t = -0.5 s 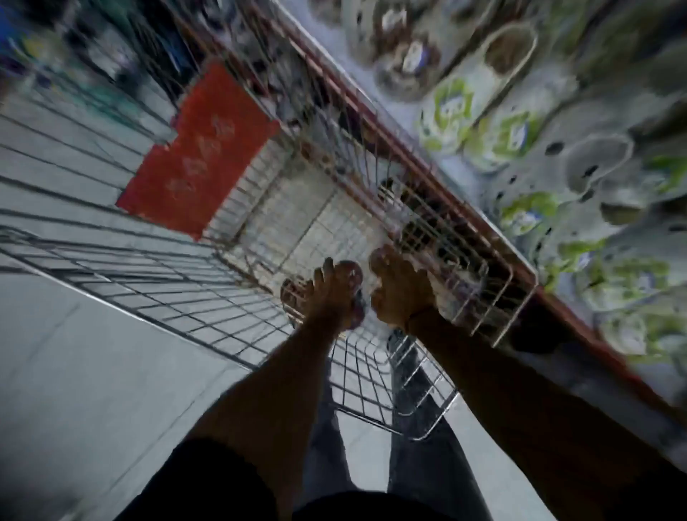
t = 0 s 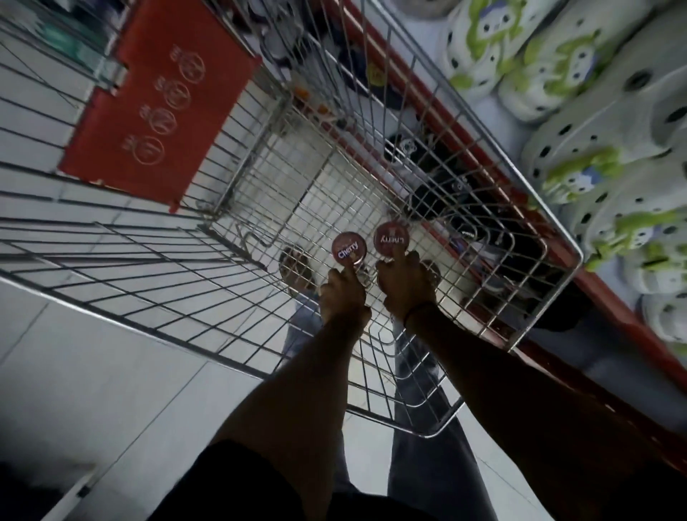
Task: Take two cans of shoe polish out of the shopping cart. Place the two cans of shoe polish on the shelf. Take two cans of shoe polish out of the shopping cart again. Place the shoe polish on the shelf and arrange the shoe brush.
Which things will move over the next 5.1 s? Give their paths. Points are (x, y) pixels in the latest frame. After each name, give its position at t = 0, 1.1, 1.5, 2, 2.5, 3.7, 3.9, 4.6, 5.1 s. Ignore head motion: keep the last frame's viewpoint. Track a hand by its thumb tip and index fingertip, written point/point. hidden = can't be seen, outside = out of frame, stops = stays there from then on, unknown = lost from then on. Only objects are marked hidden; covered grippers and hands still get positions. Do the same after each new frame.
round red Cherry shoe polish tin: hidden hidden hidden hidden (452, 380) (321, 259) (294, 208) hidden hidden
round red Cherry shoe polish tin: hidden hidden hidden hidden (535, 364) (367, 261) (387, 205) hidden hidden

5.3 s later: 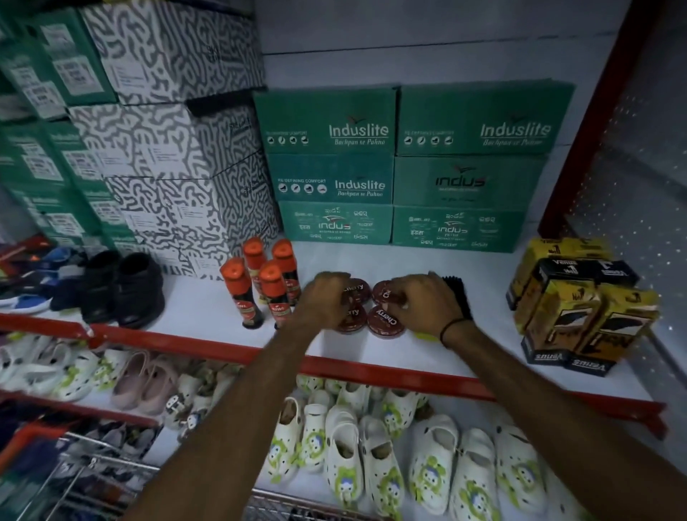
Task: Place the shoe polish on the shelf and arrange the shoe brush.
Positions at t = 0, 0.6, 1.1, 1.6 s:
left hand: (343, 300)/(359, 283) (344, 305)/(349, 290) (367, 300)/(370, 279) (428, 343)/(432, 296)
right hand: (388, 306)/(383, 294) (390, 316)/(388, 307) (408, 291)/(403, 273) (454, 334)/(444, 306)

